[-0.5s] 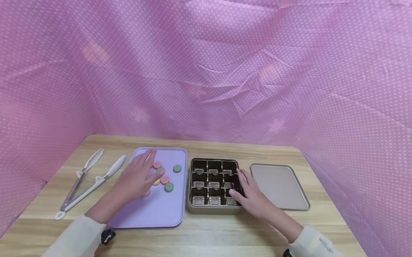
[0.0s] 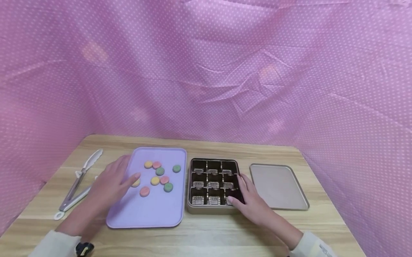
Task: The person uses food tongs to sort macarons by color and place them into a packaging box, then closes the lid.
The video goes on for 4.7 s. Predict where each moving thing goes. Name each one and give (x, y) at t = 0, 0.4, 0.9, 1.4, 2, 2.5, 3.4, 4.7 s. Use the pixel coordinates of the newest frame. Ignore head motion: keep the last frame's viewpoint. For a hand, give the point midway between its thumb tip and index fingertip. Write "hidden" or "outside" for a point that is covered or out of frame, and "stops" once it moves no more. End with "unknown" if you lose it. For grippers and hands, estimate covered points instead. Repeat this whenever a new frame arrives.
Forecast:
white and steel food tongs: (88, 178) (88, 178) (88, 178) (87, 179) (86, 179) (86, 179) (97, 185) (129, 205)
left hand: (131, 163) (107, 170) (89, 179) (86, 185) (84, 182) (85, 183) (93, 186) (127, 206)

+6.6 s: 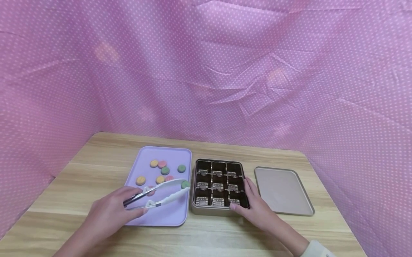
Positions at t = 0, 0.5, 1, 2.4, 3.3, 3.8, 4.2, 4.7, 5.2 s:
white and steel food tongs: (146, 199) (159, 200) (165, 200) (147, 192) (150, 180) (154, 178) (155, 177) (156, 176) (158, 174)
green macaron: (185, 186) (199, 190) (203, 192) (202, 202) stops
left hand: (144, 198) (156, 199) (162, 200) (143, 191) (147, 180) (149, 176) (151, 175) stops

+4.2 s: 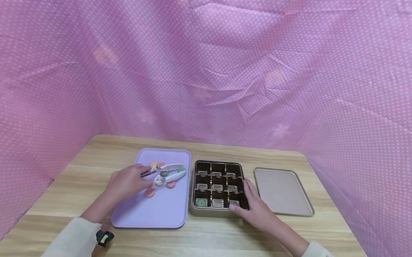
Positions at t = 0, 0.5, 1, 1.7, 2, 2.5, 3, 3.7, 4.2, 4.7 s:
white and steel food tongs: (154, 178) (155, 177) (157, 174) (167, 180) (171, 183) (172, 183) (164, 180) (146, 176) (138, 178) (134, 176)
green macaron: (181, 169) (182, 167) (186, 166) (200, 174) (203, 178) (203, 183) (203, 187) stops
left hand: (150, 176) (150, 174) (150, 173) (161, 177) (165, 181) (167, 183) (159, 178) (141, 175) (134, 177) (130, 175)

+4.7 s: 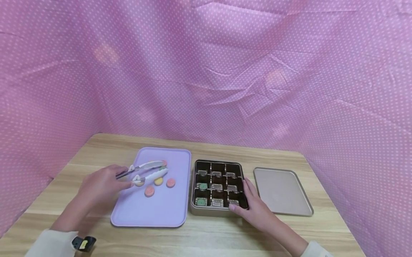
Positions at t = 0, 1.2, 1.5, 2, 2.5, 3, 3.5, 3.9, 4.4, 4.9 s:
white and steel food tongs: (134, 176) (133, 178) (136, 176) (148, 173) (163, 168) (174, 168) (175, 168) (168, 168) (155, 173) (144, 187)
green macaron: (162, 168) (163, 168) (166, 166) (179, 164) (194, 161) (203, 164) (202, 173) stops
left hand: (129, 175) (129, 177) (131, 175) (142, 171) (158, 167) (169, 167) (168, 166) (162, 166) (149, 172) (138, 185)

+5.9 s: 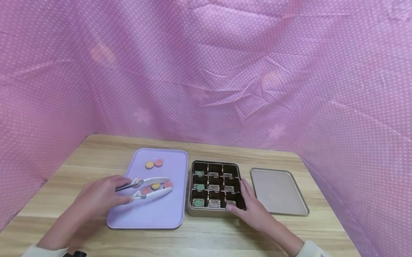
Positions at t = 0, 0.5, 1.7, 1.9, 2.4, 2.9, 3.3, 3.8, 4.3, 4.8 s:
white and steel food tongs: (136, 191) (136, 193) (158, 185) (164, 187) (181, 192) (186, 196) (186, 197) (176, 193) (156, 192) (138, 200)
pink macaron: (168, 185) (169, 188) (194, 180) (200, 183) (215, 192) (218, 197) (216, 204) stops
left hand: (130, 189) (131, 191) (153, 183) (158, 185) (173, 189) (180, 193) (180, 193) (170, 191) (151, 191) (133, 198)

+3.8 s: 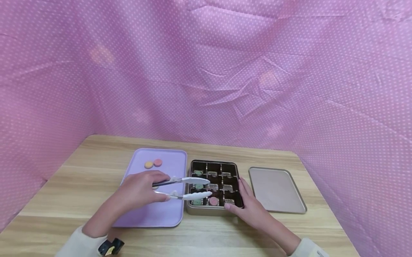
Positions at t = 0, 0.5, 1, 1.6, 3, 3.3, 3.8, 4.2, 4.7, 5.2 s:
white and steel food tongs: (174, 189) (155, 188) (136, 196) (114, 199) (105, 207) (106, 203) (124, 191) (142, 185) (164, 180) (180, 179)
pink macaron: (145, 190) (145, 190) (145, 190) (145, 190) (146, 191) (148, 187) (165, 179) (181, 176) (199, 175) (213, 177)
left hand: (167, 187) (149, 186) (132, 193) (110, 198) (98, 204) (101, 201) (119, 189) (138, 183) (158, 177) (174, 178)

